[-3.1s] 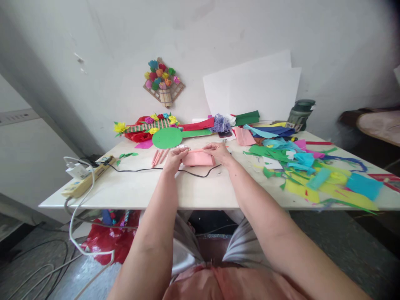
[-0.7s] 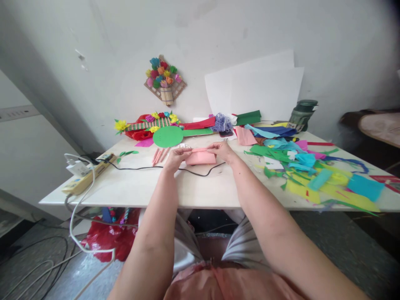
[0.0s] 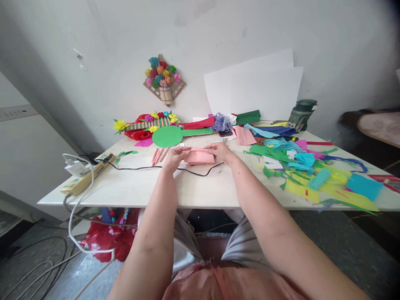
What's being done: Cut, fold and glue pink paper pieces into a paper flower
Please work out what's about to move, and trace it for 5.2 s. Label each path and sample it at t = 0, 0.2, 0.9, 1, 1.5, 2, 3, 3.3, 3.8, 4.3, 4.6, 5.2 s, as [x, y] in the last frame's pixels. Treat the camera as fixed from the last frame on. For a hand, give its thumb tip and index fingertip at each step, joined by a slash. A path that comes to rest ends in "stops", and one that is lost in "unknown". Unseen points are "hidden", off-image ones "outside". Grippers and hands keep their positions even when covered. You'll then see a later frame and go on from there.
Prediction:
left hand: [191, 153]/[191, 149] [191, 153]/[191, 149] [192, 157]/[194, 153] [191, 156]/[195, 152] [199, 157]/[197, 158] [196, 154]/[195, 156] [197, 154]/[196, 156] [198, 155]/[196, 157] [198, 154]/[196, 156] [198, 155]/[197, 157] stops

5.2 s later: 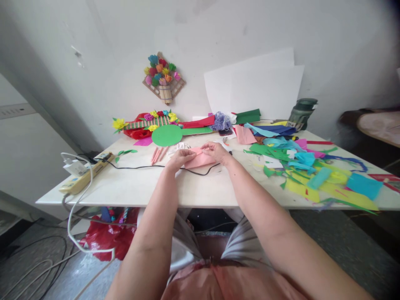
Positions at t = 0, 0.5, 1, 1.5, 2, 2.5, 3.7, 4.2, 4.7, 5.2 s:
pink crepe paper sheet with rolled edge: [199, 155] [200, 154] [200, 159] [194, 148] [192, 145] [190, 145] [192, 148] stops
white patterned hot glue gun: hidden hidden hidden [225, 144] [225, 144] [221, 146] [226, 127] [206, 136] [206, 139] [206, 140]
left hand: [198, 155]/[195, 159] [197, 155]/[196, 156] [200, 159]/[197, 161] [190, 147]/[188, 149] [188, 146]/[186, 148] [186, 146]/[185, 146] [191, 149]/[190, 150] [194, 151]/[192, 151] [191, 149]/[190, 149] [190, 149]/[189, 149]
right hand: [203, 152]/[201, 150] [203, 146]/[204, 150] [201, 150]/[206, 153] [204, 145]/[204, 141] [213, 146]/[211, 144] [223, 148]/[224, 145] [219, 134]/[222, 132] [203, 144]/[199, 144] [200, 148]/[204, 150] [201, 144]/[202, 150]

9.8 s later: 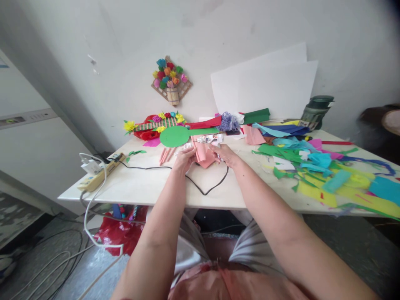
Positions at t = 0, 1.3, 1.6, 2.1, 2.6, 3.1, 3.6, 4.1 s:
left hand: [198, 149]/[198, 148] [195, 146]/[195, 146] [195, 146]/[194, 146] [192, 145]/[192, 145] [192, 145]/[190, 144] stops

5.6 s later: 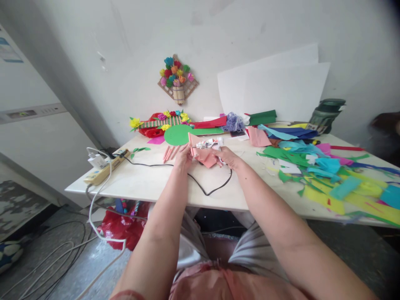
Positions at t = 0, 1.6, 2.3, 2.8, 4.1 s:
white patterned hot glue gun: [212, 144] [211, 147] [210, 148] [210, 149] [224, 147]
right hand: [207, 149]/[214, 157] [206, 151]/[212, 158] [207, 153]/[212, 160] [206, 154]/[212, 160] [228, 151]/[229, 147]

